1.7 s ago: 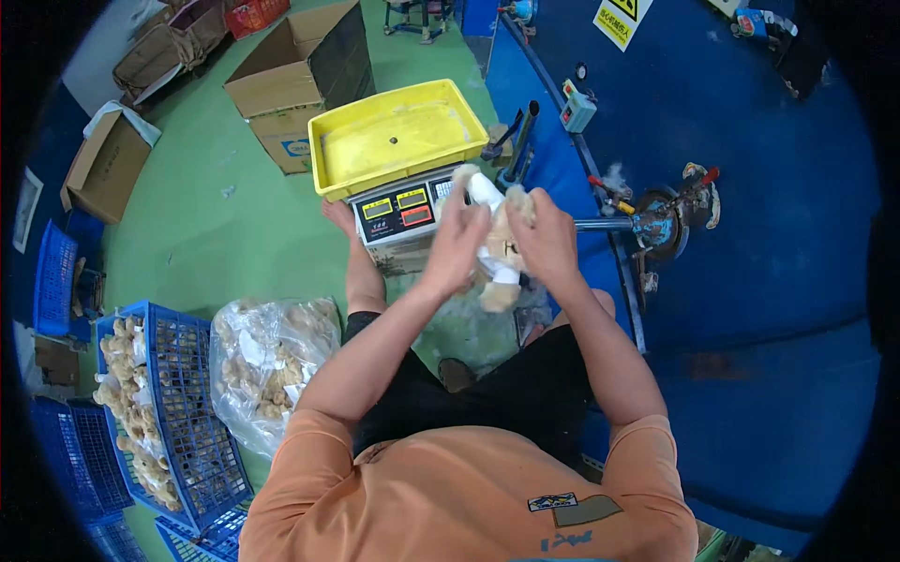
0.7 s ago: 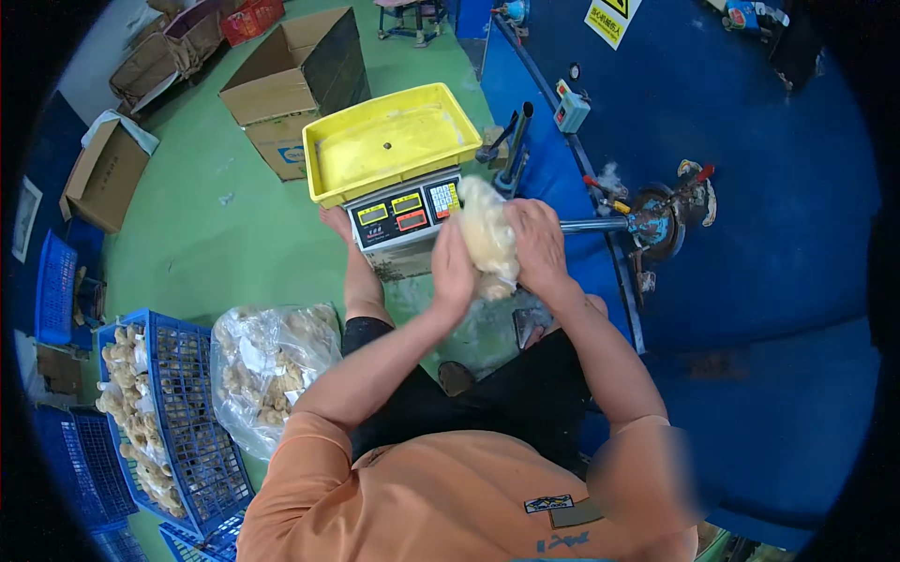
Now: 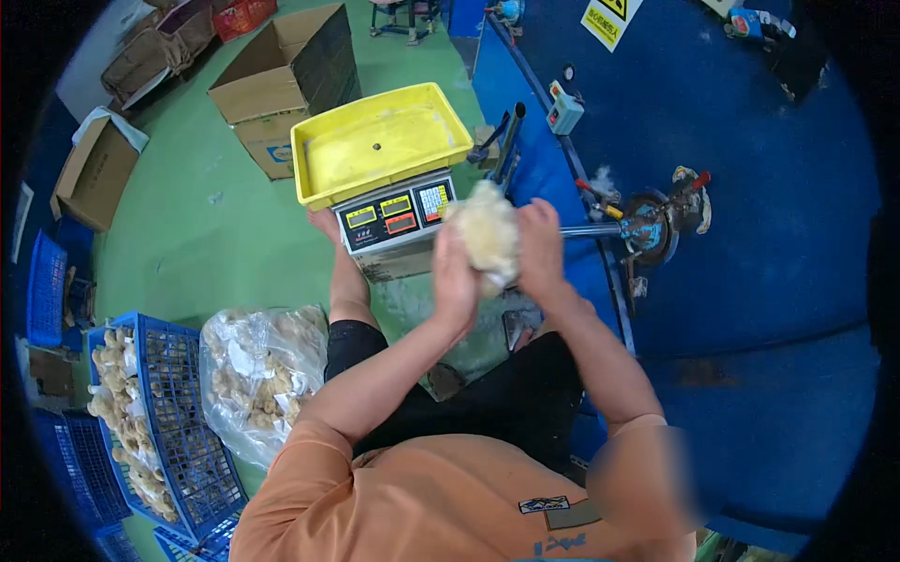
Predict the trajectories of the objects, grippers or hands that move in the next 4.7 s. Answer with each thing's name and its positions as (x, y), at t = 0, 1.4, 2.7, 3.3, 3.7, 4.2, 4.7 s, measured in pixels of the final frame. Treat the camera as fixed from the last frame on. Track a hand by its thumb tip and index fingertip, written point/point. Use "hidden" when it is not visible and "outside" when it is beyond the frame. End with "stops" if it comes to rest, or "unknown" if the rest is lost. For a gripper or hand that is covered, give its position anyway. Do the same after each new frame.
beige teddy bear in white shirt: (488, 242) (467, 248) (351, 144) (351, 144) (352, 142) (378, 240) (466, 276)
left hand: (458, 231)/(466, 209) (496, 260)/(480, 226) (398, 219)/(396, 192) (346, 200)/(339, 179) (368, 144)/(375, 115) (372, 232)/(358, 208) (477, 276)/(466, 254)
right hand: (503, 230)/(504, 217) (476, 250)/(486, 223) (479, 209)/(485, 210) (498, 189)/(512, 197) (503, 189)/(518, 199) (507, 186)/(521, 199) (522, 187)/(535, 204)

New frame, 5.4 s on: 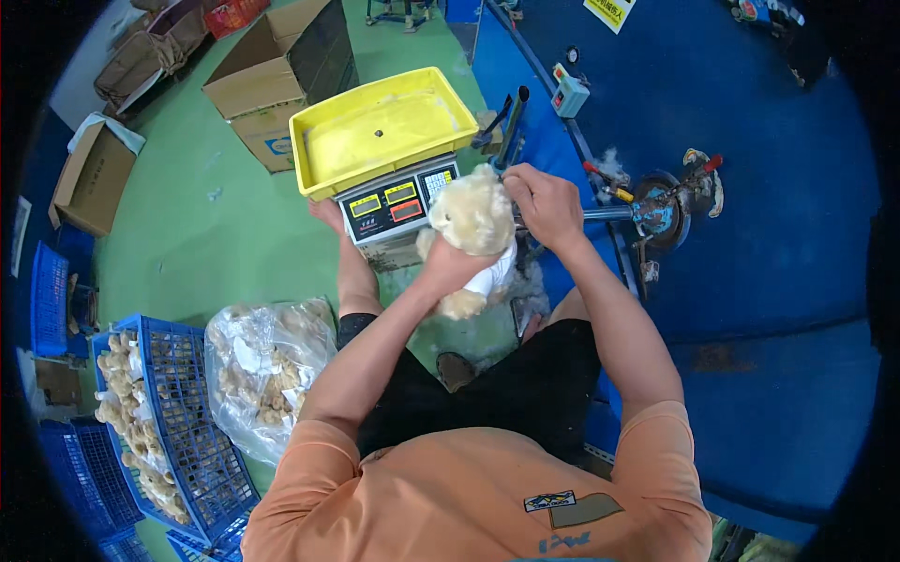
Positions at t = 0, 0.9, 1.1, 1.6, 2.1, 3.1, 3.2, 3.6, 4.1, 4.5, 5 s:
beige teddy bear in white shirt: (472, 242) (404, 232) (334, 135) (346, 132) (346, 132) (377, 243) (382, 268) (368, 309) (120, 450) (160, 488) (160, 488)
left hand: (507, 247)/(494, 208) (442, 240)/(437, 192) (368, 150)/(360, 121) (394, 217)/(390, 196) (357, 158)/(351, 137) (366, 241)/(344, 213) (368, 269)/(355, 247) (336, 311)/(336, 290) (120, 451)/(112, 452) (280, 379)/(280, 379) (331, 399)/(332, 402)
right hand: (516, 181)/(517, 179) (514, 178)/(527, 189) (511, 181)/(528, 192) (511, 179)/(529, 192) (511, 178)/(529, 192) (505, 180)/(515, 168) (466, 213)/(474, 172) (377, 324)/(351, 285) (408, 283)/(394, 275) (482, 195)/(473, 189) (535, 165)/(536, 170)

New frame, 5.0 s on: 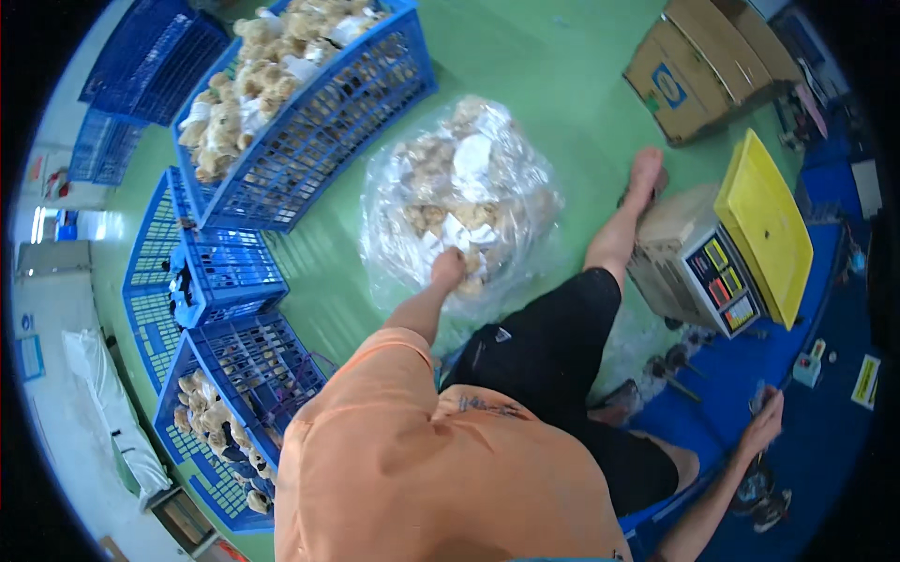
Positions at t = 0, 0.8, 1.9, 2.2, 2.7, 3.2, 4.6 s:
beige teddy bear in white shirt: (458, 256) (668, 366) (693, 379) (719, 382) (742, 419) (730, 387) (738, 412)
left hand: (461, 261)/(456, 262) (623, 395)/(628, 395) (717, 354)/(719, 352) (741, 366)/(743, 361) (750, 393)/(759, 385) (745, 368)/(742, 364) (738, 388)/(747, 372)
right hand: (776, 395)/(767, 389) (688, 355)/(672, 331) (698, 380)/(702, 377) (718, 390)/(718, 399) (746, 444)/(744, 448) (731, 385)/(743, 389) (735, 418)/(753, 404)

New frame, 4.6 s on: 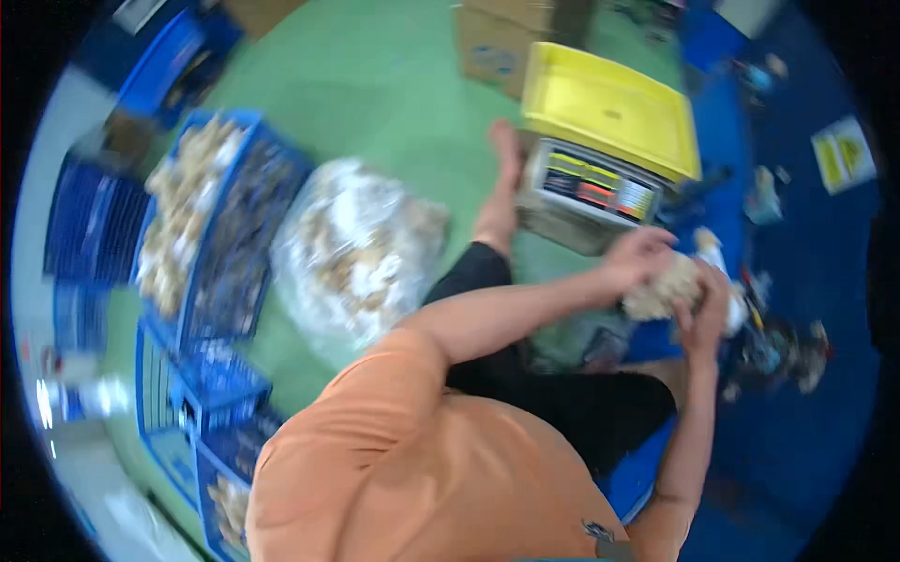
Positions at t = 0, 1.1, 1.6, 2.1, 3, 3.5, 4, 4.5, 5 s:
beige teddy bear in white shirt: (682, 281) (691, 288) (698, 280) (697, 276) (674, 255) (663, 288) (678, 290) (666, 273) (682, 314)
left hand: (661, 259)/(666, 239) (658, 223)/(666, 235) (666, 218)/(669, 212) (660, 222)/(662, 238) (659, 233)/(651, 228) (640, 260)/(662, 233) (669, 278)/(672, 238) (665, 263)/(654, 232) (635, 292)/(646, 281)
right hand: (682, 289)/(694, 263) (693, 304)/(706, 280) (702, 272)/(707, 278) (710, 272)/(714, 288) (691, 247)/(694, 255) (691, 241)/(692, 255) (706, 316)/(710, 306) (705, 302)/(713, 294) (724, 302)/(733, 306)

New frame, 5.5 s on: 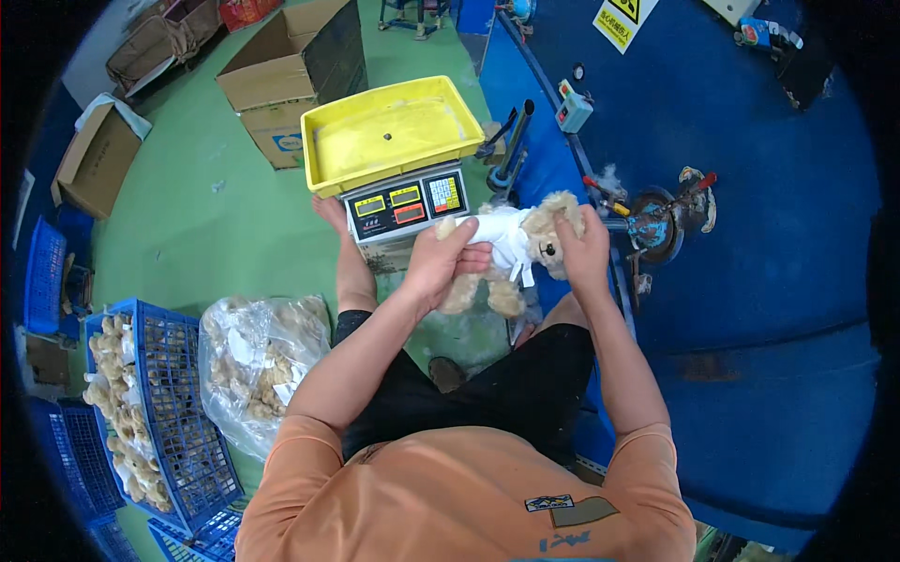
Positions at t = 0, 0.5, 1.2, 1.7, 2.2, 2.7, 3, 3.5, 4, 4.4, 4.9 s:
beige teddy bear in white shirt: (503, 247) (462, 243) (483, 238) (472, 239) (459, 240) (493, 241) (498, 243) (484, 243) (443, 230) (449, 242) (379, 179)
left hand: (473, 223)/(479, 233) (440, 223)/(414, 199) (465, 217)/(479, 205) (455, 229)/(464, 209) (456, 227)/(462, 208) (476, 217)/(486, 198) (482, 231)/(495, 215) (484, 230)/(506, 225) (462, 229)/(487, 230) (434, 240)/(428, 234) (358, 168)/(355, 169)
right hand: (557, 219)/(566, 221) (514, 224)/(534, 220) (513, 221)/(522, 216) (511, 224)/(513, 215) (507, 221)/(510, 211) (530, 214)/(534, 206) (535, 216)/(536, 211) (531, 214)/(532, 209) (487, 226)/(497, 200) (503, 237)/(506, 201) (541, 196)/(546, 181)

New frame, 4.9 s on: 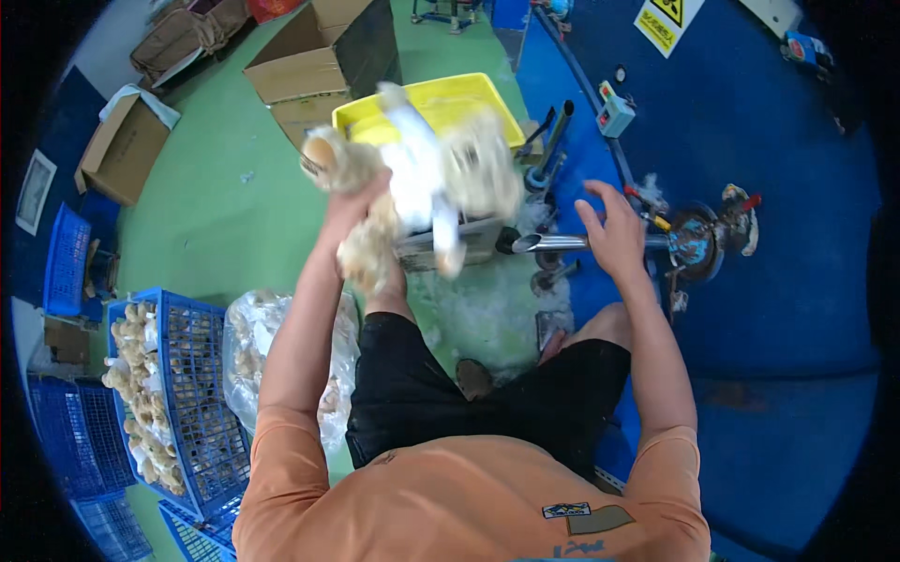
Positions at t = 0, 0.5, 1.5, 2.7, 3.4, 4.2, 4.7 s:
beige teddy bear in white shirt: (411, 183) (393, 129) (374, 123) (469, 275) (496, 256) (409, 294) (345, 304)
left hand: (389, 172)/(386, 171) (354, 172)/(336, 160) (391, 140)/(385, 109) (490, 297)/(477, 270) (516, 277)/(506, 237) (424, 309)/(400, 276) (361, 328)/(337, 306)
right hand: (579, 207)/(585, 191) (579, 199)/(589, 211) (584, 200)/(593, 210) (579, 197)/(589, 211) (580, 196)/(590, 211) (446, 286)/(440, 257) (398, 308)/(384, 303)

